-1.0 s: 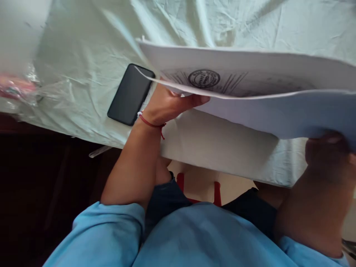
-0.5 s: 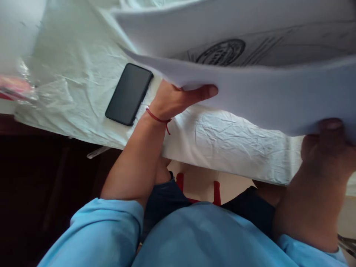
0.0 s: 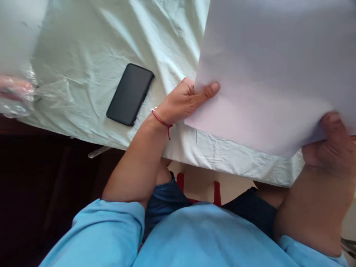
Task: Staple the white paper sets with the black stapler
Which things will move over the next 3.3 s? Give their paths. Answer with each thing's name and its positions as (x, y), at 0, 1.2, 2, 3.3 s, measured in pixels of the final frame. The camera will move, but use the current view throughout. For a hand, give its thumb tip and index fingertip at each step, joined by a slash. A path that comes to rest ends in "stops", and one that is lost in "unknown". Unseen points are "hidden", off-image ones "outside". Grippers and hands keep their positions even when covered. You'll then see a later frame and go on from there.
stack of white papers: (275, 74) (260, 141) (264, 138) (267, 105)
right hand: (328, 116)/(336, 101) (290, 133)/(288, 135) (296, 132)/(294, 130) (327, 122)/(332, 113)

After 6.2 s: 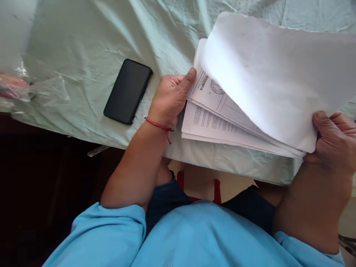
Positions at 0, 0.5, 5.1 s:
stack of white papers: (270, 89) (266, 91) (272, 73)
right hand: (319, 112)/(314, 114) (319, 114)/(312, 119) (332, 132)/(351, 113)

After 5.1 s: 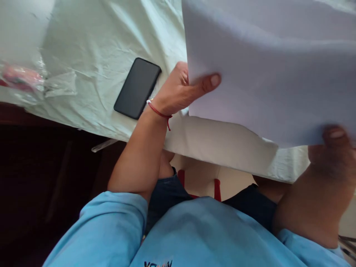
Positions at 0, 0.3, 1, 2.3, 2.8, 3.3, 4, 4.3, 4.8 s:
stack of white papers: (273, 74) (264, 77) (276, 72) (259, 134) (261, 130) (263, 130) (265, 132) (265, 132) (264, 142)

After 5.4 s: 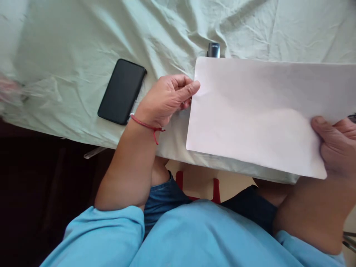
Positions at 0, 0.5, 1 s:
stack of white papers: (264, 113) (260, 102) (261, 93)
left hand: (208, 83)/(193, 92) (210, 78)/(190, 98) (213, 76)/(191, 93)
right hand: (317, 119)/(311, 116) (305, 117)/(308, 111) (310, 111)/(314, 112)

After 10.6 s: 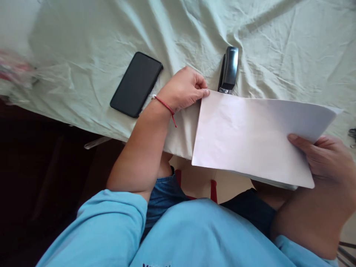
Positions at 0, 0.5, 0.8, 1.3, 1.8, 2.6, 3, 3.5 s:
stack of white papers: (260, 139) (262, 138) (265, 138) (266, 139) (265, 139) (263, 141) (271, 126) (267, 120)
black stapler: (229, 69) (229, 69) (229, 69) (230, 68) (232, 68) (231, 69) (234, 56) (234, 56)
left hand: (210, 94)/(207, 98) (212, 91)/(214, 93) (216, 87)/(216, 90) (233, 86)/(240, 74) (226, 81)/(239, 77) (229, 84)/(236, 77) (222, 31)/(217, 57) (219, 96)/(207, 98)
right hand: (291, 138)/(287, 139) (304, 134)/(300, 128) (305, 135)/(302, 129) (307, 134)/(303, 130) (306, 134)/(303, 129) (304, 136)/(301, 130) (333, 134)/(335, 122) (313, 128)/(312, 121)

